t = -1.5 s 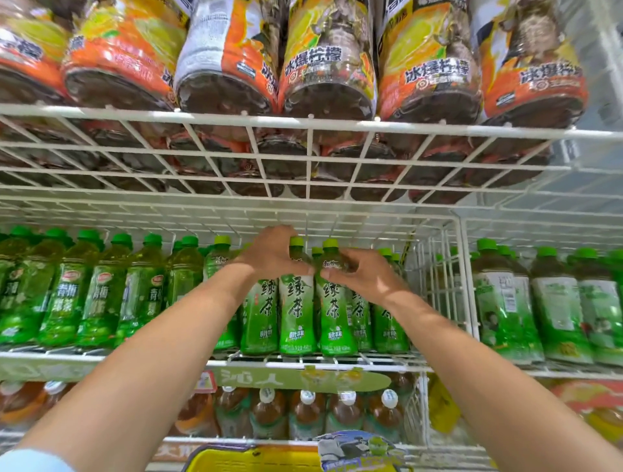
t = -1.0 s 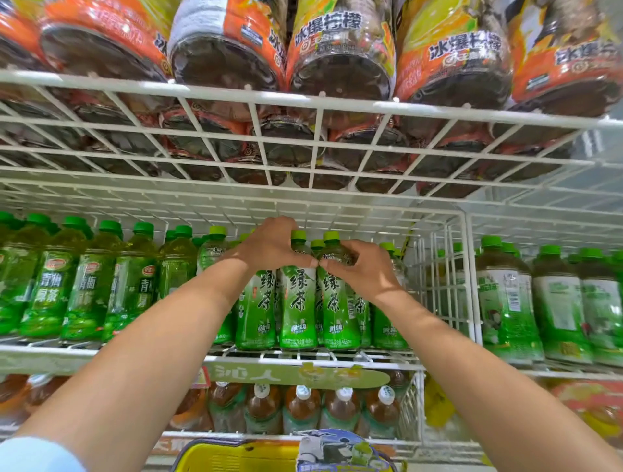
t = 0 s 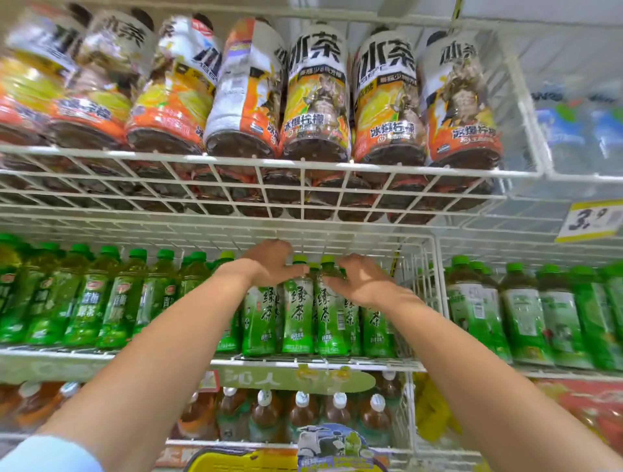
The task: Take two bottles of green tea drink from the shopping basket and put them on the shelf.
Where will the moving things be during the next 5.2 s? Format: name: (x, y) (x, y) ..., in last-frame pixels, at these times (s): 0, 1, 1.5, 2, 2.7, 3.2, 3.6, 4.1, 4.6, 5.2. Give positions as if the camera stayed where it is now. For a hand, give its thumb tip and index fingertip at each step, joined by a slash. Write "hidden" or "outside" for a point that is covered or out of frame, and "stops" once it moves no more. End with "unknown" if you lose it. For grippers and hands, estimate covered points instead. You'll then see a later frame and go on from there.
green tea bottle: hidden outside outside outside outside outside outside (263, 440) (364, 316) (371, 308)
green tea bottle: hidden outside outside outside outside outside outside (308, 449) (408, 321) (409, 307)
left hand: (309, 267)/(291, 256) (275, 425)/(231, 413) outside outside outside outside outside (277, 410)/(260, 370) (382, 287)/(350, 255) (383, 285)/(370, 249)
right hand: (324, 278)/(336, 265) (287, 431)/(295, 377) outside outside outside outside outside (297, 429)/(320, 361) (396, 304)/(414, 257) (396, 296)/(405, 262)

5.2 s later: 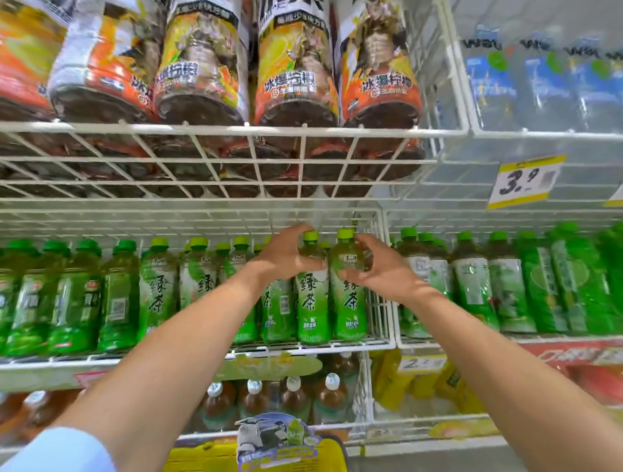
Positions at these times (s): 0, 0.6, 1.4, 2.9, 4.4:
left hand: (326, 265)/(314, 226) (327, 266)/(312, 236) (325, 265)/(313, 243) (325, 264)/(312, 244) (272, 286)/(243, 266)
right hand: (338, 275)/(350, 238) (345, 275)/(352, 259) (345, 270)/(350, 230) (345, 267)/(349, 249) (319, 281)/(340, 261)

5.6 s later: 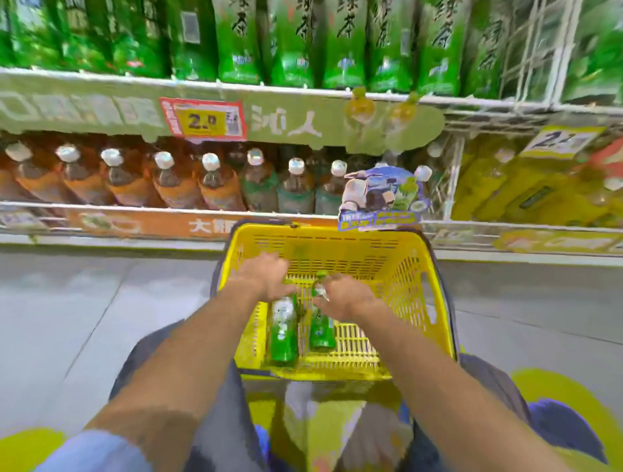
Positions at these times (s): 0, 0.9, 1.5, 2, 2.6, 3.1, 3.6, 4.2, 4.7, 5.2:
green tea bottle: (283, 326) (290, 320) (284, 309) (249, 239) outside outside outside outside outside outside
green tea bottle: (322, 314) (325, 312) (315, 303) (291, 225) outside outside outside outside (516, 5) (498, 24)
left hand: (298, 286)/(280, 269) (303, 308)/(283, 308) (295, 299)/(275, 297) (263, 232)/(247, 226) outside outside outside outside outside outside
right hand: (310, 297)/(323, 285) (318, 315)/(333, 307) (306, 310)/(318, 294) (283, 243)/(292, 213) outside outside outside outside (489, 10)/(516, 10) (468, 17)/(485, 34)

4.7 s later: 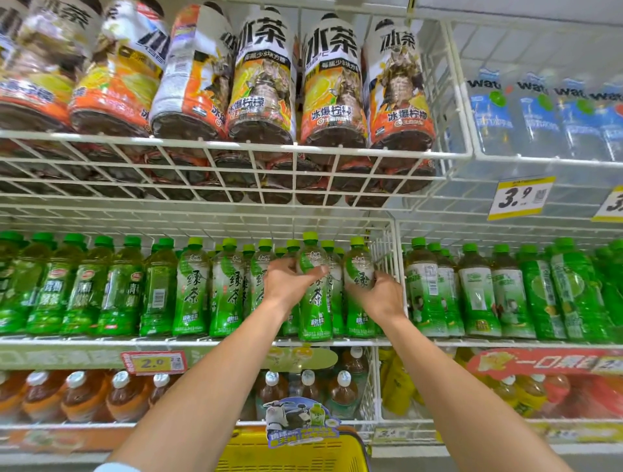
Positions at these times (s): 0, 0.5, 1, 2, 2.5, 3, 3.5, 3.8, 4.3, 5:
green tea bottle: (313, 289) (316, 288) (314, 289) (320, 268) (341, 270) (355, 284) (353, 290) (350, 289) (351, 294) (346, 290)
green tea bottle: (360, 289) (359, 291) (359, 290) (363, 323) (363, 323) hidden hidden hidden hidden hidden
left hand: (329, 269)/(307, 276) (334, 267)/(303, 268) (336, 266)/(297, 272) (330, 253)/(294, 241) (226, 270)/(202, 245) (227, 281)/(209, 256) (233, 288)/(217, 262) (230, 288)/(211, 271) (231, 285)/(212, 266) (272, 258)/(261, 253)
right hand: (348, 287)/(365, 287) (341, 285)/(357, 290) (344, 284)/(368, 269) (304, 275)/(335, 267) (325, 274)/(359, 276) (336, 278)/(368, 285) (337, 287)/(363, 292) (332, 286)/(358, 292) (327, 270)/(352, 261) (284, 269)/(297, 254)

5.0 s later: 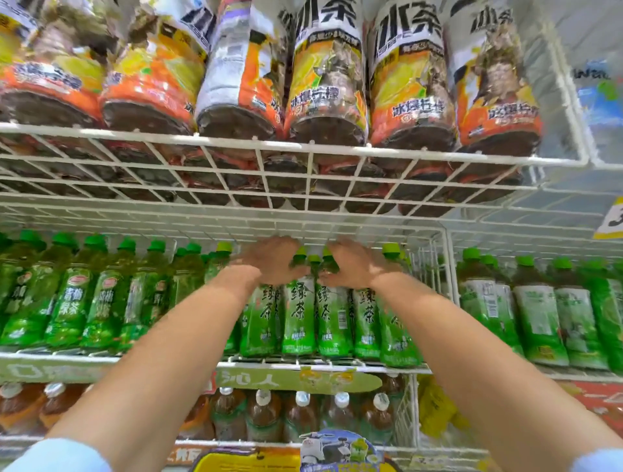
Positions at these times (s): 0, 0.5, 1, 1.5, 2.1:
left hand: (309, 270)/(296, 262) (313, 270)/(309, 256) (315, 272)/(302, 252) (278, 247)/(269, 236) (232, 264)/(229, 242)
right hand: (320, 281)/(333, 264) (329, 282)/(327, 251) (328, 283)/(326, 254) (310, 276)/(313, 235) (251, 283)/(259, 244)

